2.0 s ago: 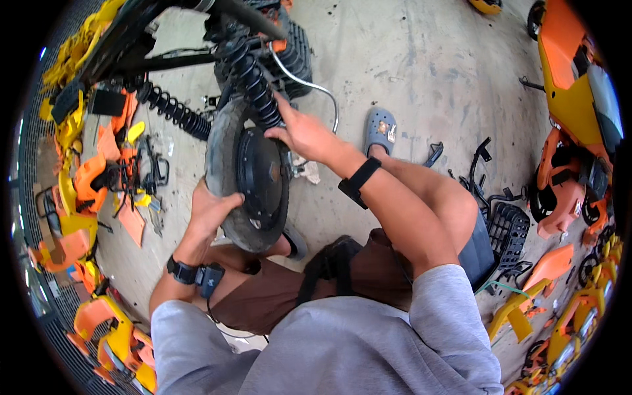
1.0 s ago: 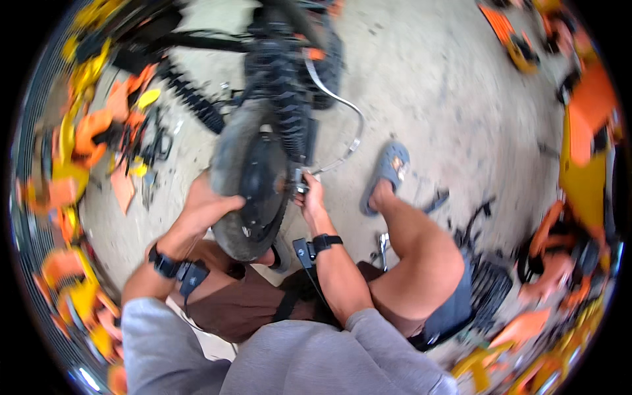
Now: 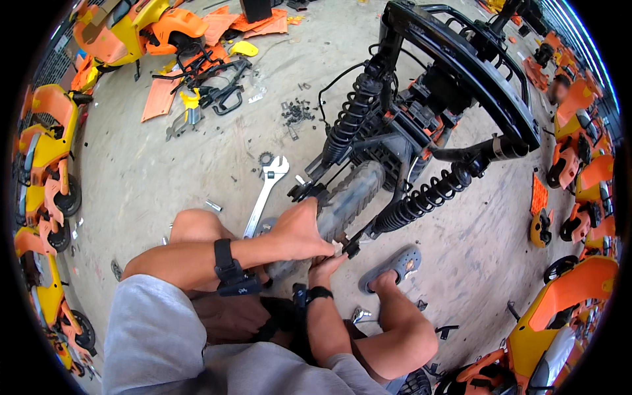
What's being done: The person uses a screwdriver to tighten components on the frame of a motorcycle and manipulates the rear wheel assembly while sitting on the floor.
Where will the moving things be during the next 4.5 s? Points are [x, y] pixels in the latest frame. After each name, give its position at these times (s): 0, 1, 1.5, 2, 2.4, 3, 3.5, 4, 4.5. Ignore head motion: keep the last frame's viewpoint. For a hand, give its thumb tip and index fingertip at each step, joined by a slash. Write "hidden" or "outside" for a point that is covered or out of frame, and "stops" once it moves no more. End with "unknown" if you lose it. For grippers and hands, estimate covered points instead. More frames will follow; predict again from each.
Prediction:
black rear wheel with hub motor: [331, 215] [331, 221] [334, 212] [334, 215] [330, 214] [321, 212] [318, 215] [319, 214] [328, 220]
left hand: [330, 246]/[313, 219] [335, 241]/[317, 215] [338, 238]/[318, 208] [336, 239]/[321, 207] [339, 235]/[324, 204] [337, 236]/[325, 201] [337, 230]/[331, 205] [337, 228]/[332, 201] [324, 224]/[322, 196]
right hand: [342, 248]/[328, 240] [312, 250]/[296, 247] [304, 249]/[289, 244] [312, 247]/[298, 244] [297, 246]/[282, 242] [293, 247]/[282, 243] [290, 243]/[280, 241] [300, 243]/[283, 242] [304, 247]/[292, 253]

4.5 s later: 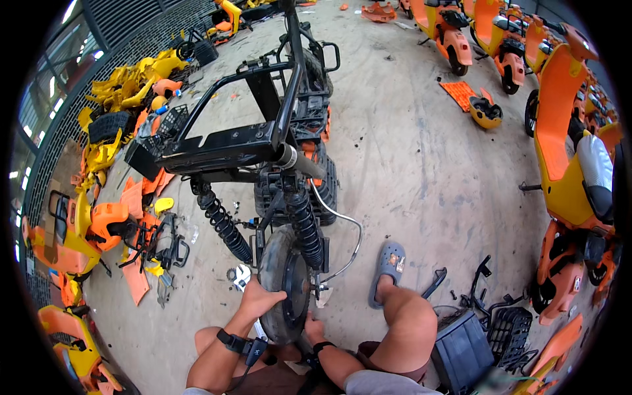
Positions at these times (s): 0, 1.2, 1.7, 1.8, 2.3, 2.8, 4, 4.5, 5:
black rear wheel with hub motor: [285, 284] [277, 275] [278, 285] [282, 286] [287, 281] [287, 281] [280, 281] [287, 287] [285, 286]
small metal axle adjuster: hidden [289, 285] [288, 286] [298, 281] [327, 271] [419, 368] [412, 379] hidden hidden
left hand: [282, 291]/[269, 272] [294, 302]/[268, 270] [283, 304]/[263, 277] [258, 290]/[256, 281] [293, 327]/[269, 313] [283, 319]/[261, 304] [282, 318]/[265, 302] [285, 306]/[271, 293] [276, 298]/[289, 301]
right hand: [310, 311]/[308, 322] [308, 267]/[306, 251] [314, 250]/[302, 252] [321, 246]/[309, 247] [336, 235]/[324, 230] [406, 329]/[378, 313] [402, 380]/[404, 374] [413, 372]/[417, 368] [521, 362]/[526, 358]

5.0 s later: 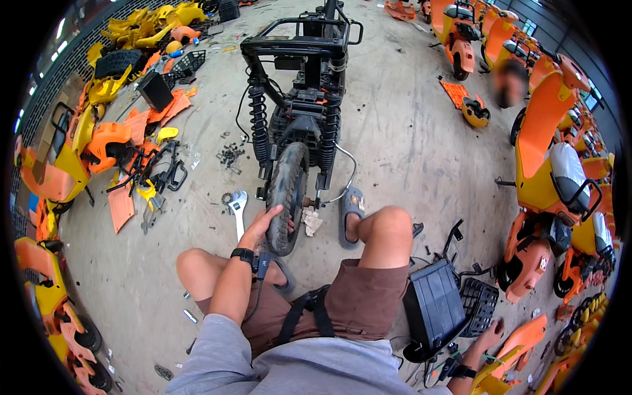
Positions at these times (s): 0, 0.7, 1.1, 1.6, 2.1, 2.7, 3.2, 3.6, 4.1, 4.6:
black rear wheel with hub motor: [288, 197] [291, 198] [284, 195] [284, 196] [286, 197] [285, 200] [282, 202] [271, 199] [281, 204] [285, 197]
black ribbed plastic box: [434, 306] [441, 301] [505, 219] [454, 161] [468, 307] [392, 376] [403, 369] [403, 358] stops
black plastic lattice guard: [478, 306] [478, 306] [478, 306] [478, 306] [478, 306] [478, 306] [478, 306] [481, 297] [480, 313] [469, 294]
left hand: [280, 205]/[287, 216] [285, 174]/[291, 195] [288, 177]/[291, 193] [283, 175]/[284, 192] [283, 174]/[285, 193] [280, 167]/[281, 184] [277, 160]/[277, 179] [265, 157]/[266, 178] [273, 164]/[276, 185] [282, 161]/[285, 181]
right hand: [495, 319]/[498, 319] [461, 330]/[457, 333] [538, 283]/[534, 284] [518, 187]/[516, 178] [482, 353]/[483, 356] outside [420, 361]/[430, 362] [468, 313]/[474, 314] [475, 332]/[489, 329] [458, 322]/[475, 320]

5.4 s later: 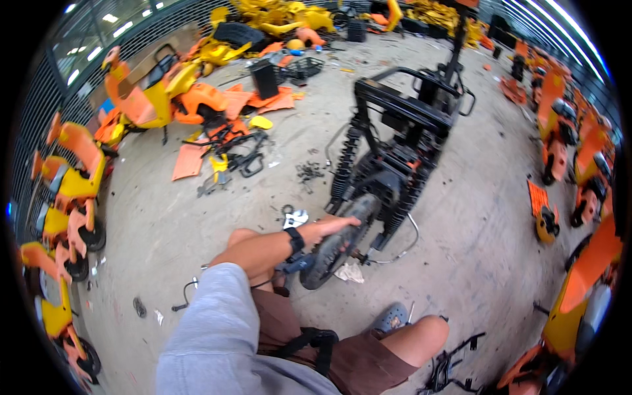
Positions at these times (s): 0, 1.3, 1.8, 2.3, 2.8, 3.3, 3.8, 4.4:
black rear wheel with hub motor: [341, 242] [345, 237] [340, 236] [335, 217] stops
left hand: [360, 222]/[355, 232] [347, 249]/[335, 235] [348, 261]/[329, 260] [184, 269]/[185, 275] outside/[144, 394] [129, 293]/[133, 294] [129, 178]/[135, 183] [191, 186]/[194, 192]
right hand: outside [382, 257]/[384, 244] [355, 245]/[373, 234] [387, 201]/[387, 210] [327, 175]/[332, 183] [313, 120]/[311, 129] [256, 106]/[254, 111] [242, 114]/[243, 117]

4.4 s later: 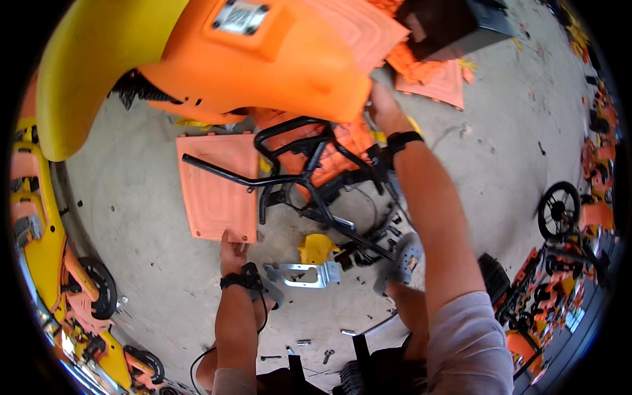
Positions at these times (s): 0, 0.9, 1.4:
orange plastic panel: [219, 188] [120, 354] [129, 344]
orange plastic panel: [360, 35] [569, 285] outside
left hand: [228, 229]/[234, 228] [128, 344]/[122, 336] [109, 323]/[107, 309]
right hand: [361, 76]/[356, 75] [553, 313]/[544, 303] outside

